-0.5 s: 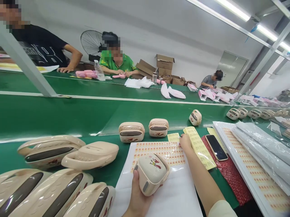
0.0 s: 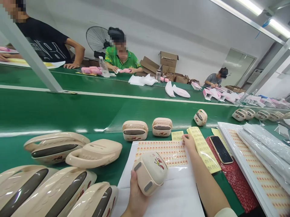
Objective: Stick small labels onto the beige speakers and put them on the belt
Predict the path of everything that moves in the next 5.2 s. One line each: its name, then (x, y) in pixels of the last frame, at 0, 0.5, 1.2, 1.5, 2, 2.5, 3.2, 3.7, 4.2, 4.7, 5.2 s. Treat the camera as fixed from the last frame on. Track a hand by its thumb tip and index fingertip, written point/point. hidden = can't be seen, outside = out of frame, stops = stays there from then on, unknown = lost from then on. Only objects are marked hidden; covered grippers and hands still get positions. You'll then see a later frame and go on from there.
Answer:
beige speaker with handle: (151, 172) (150, 171) (149, 171) (145, 171) (143, 170) (142, 168) (142, 167) (143, 170) (144, 170) (153, 170) (158, 173)
right hand: (182, 135)/(182, 137) (158, 162)/(162, 161) (153, 168)/(155, 170) (180, 133)/(179, 135) (180, 144)/(178, 143) (152, 164)/(156, 167) (152, 165)/(153, 169) (154, 158)/(157, 162) (153, 160)/(159, 163) (178, 143)/(176, 145) (159, 169)/(162, 170)

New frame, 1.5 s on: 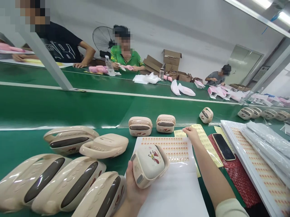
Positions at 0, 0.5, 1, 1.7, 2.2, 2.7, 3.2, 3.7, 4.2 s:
beige speaker with handle: (149, 165) (148, 162) (146, 160) (146, 159) (148, 161) (149, 161) (158, 161) (165, 163) (164, 165)
left hand: (132, 159)/(141, 151) (136, 161)/(140, 150) (130, 163)/(144, 148) (133, 163)/(145, 149) (134, 164)/(150, 149) (137, 163)/(149, 149) (163, 177)/(149, 152) (163, 180)/(158, 156) (164, 180)/(156, 155)
right hand: (182, 130)/(182, 132) (182, 141)/(180, 140) (156, 158)/(159, 161) (156, 158)/(156, 162) (158, 152)/(160, 156) (157, 154)/(162, 157) (180, 140)/(179, 141) (163, 162)/(166, 163) (161, 160)/(164, 164)

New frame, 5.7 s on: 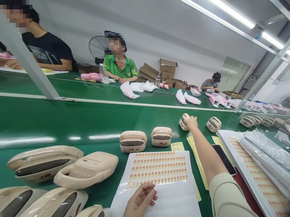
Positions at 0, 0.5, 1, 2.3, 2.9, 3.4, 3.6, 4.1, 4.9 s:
beige speaker with handle: (161, 137) (165, 138) hidden (149, 190) (143, 188) (141, 186) (140, 186) (136, 187) (141, 188)
beige speaker with handle: (185, 122) (192, 126) stops
right hand: (186, 119)/(187, 117) (175, 133)/(172, 138) (176, 148)/(176, 152) (152, 187)/(154, 188) (177, 145)/(176, 148) (175, 153)/(173, 155) (164, 161)/(166, 165) (148, 181)/(153, 186) (173, 155)/(172, 153)

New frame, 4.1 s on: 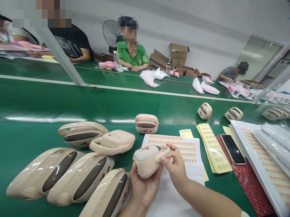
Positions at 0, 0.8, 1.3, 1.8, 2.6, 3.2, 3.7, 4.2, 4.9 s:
beige speaker with handle: (147, 124) (147, 124) (147, 124) (147, 124) (147, 124) (147, 124) (147, 124) (147, 124) (161, 167)
beige speaker with handle: (150, 160) (156, 162) (170, 170) (169, 169) (170, 170) (174, 176) (188, 107) (197, 110) (197, 110)
left hand: (135, 161)/(146, 148) (137, 163)/(155, 152) (171, 180)/(160, 154) (170, 183)/(163, 157) (172, 182)/(162, 157) (174, 189)/(165, 161) (170, 170)/(170, 166) (169, 166)/(169, 162) (155, 179)/(157, 156)
right hand: (160, 158)/(164, 162) (182, 140)/(181, 138) (175, 151)/(178, 152) (169, 163)/(172, 164) (169, 167)/(167, 149) (171, 150)/(169, 152) (190, 110)/(191, 111) (156, 119)/(155, 111) (180, 134)/(178, 140)

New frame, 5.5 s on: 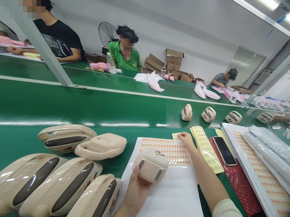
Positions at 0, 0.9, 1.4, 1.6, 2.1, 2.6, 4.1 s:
beige speaker with handle: (151, 165) (153, 167) (146, 166) (147, 166) (146, 166) (143, 163) (149, 164)
left hand: (138, 162)/(143, 154) (145, 163)/(142, 152) (131, 161)/(138, 153) (128, 165)/(134, 153) (128, 168)/(138, 152) (124, 166)/(141, 150) (138, 170)/(141, 153)
right hand: (178, 135)/(178, 137) (154, 162)/(156, 163) (181, 134)/(180, 136) (184, 132)/(184, 134) (174, 140)/(173, 138) (157, 156)/(159, 159) (171, 143)/(169, 140)

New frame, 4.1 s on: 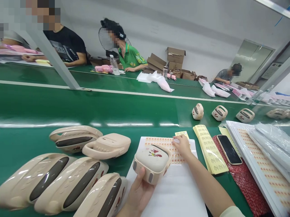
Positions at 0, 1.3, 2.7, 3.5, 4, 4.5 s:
beige speaker with handle: (103, 196) (103, 196) (103, 196) (103, 196) (138, 156) (153, 156)
beige speaker with handle: (152, 162) (164, 170) (170, 142) (182, 110) stops
left hand: (142, 168)/(144, 152) (166, 185)/(158, 157) (160, 171)/(155, 153) (173, 194)/(175, 178) unknown
right hand: (173, 141)/(172, 138) (164, 165)/(166, 167) (175, 129)/(180, 132) (119, 175)/(100, 175) (154, 137)/(154, 144) (184, 130)/(183, 132)

